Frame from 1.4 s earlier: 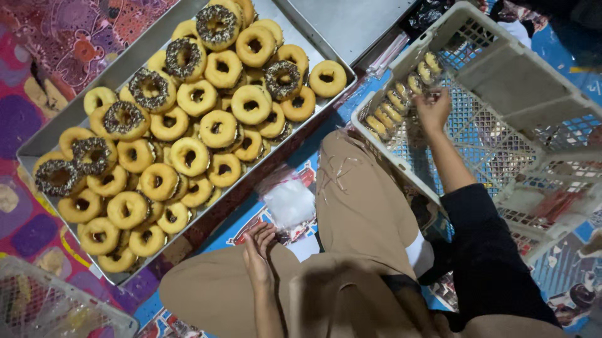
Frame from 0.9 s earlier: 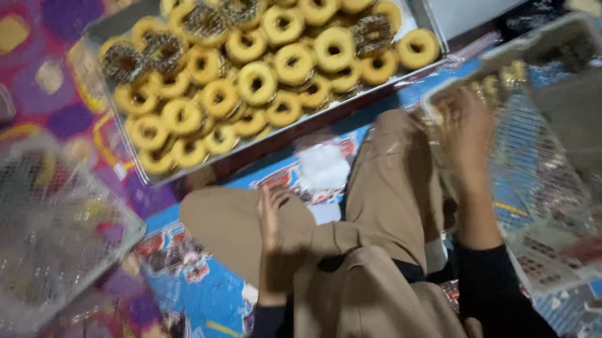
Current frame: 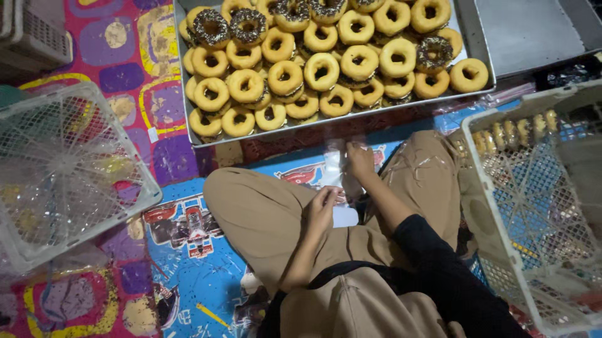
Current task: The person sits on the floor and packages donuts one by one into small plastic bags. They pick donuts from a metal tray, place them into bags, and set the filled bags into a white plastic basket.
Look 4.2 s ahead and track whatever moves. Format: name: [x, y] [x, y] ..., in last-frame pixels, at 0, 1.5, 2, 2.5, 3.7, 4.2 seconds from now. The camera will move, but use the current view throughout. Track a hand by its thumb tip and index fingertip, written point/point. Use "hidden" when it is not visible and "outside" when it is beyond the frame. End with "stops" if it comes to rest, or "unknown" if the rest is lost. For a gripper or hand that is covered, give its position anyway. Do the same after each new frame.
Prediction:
chocolate sprinkle donut: [398, 57] [348, 167] [319, 156] [343, 155] [272, 194] [301, 162]
small clear plastic bag: [339, 169] [317, 153] [327, 156] [343, 157] [272, 196] [301, 164]
left hand: [336, 190]/[341, 192] [273, 145]/[290, 129] [298, 158]/[287, 131] [339, 181]/[334, 173] [255, 197]/[247, 203] [302, 161]/[289, 158]
right hand: [349, 160]/[349, 151] [348, 185]/[398, 126] [325, 171]/[335, 129] [364, 172]/[358, 149] [292, 195]/[297, 200] [350, 168]/[352, 166]

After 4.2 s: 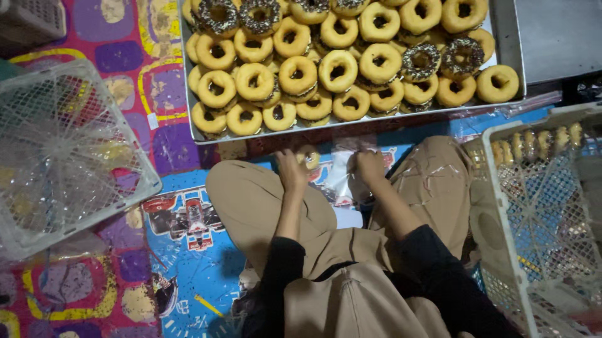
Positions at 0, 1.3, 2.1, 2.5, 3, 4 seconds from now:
chocolate sprinkle donut: [379, 63] [382, 83] [343, 159] [366, 183] [308, 185] [304, 154]
small clear plastic bag: [346, 167] [328, 168] [346, 160] [366, 183] [313, 188] [303, 160]
left hand: [309, 157]/[296, 153] [272, 149]/[285, 137] [321, 164]/[310, 142] [354, 190]/[347, 183] [319, 204]/[317, 197] [293, 157]/[287, 150]
right hand: [358, 166]/[360, 164] [375, 105]/[398, 44] [341, 185]/[359, 146] [382, 185]/[380, 157] [373, 160]/[378, 150] [306, 177]/[305, 176]

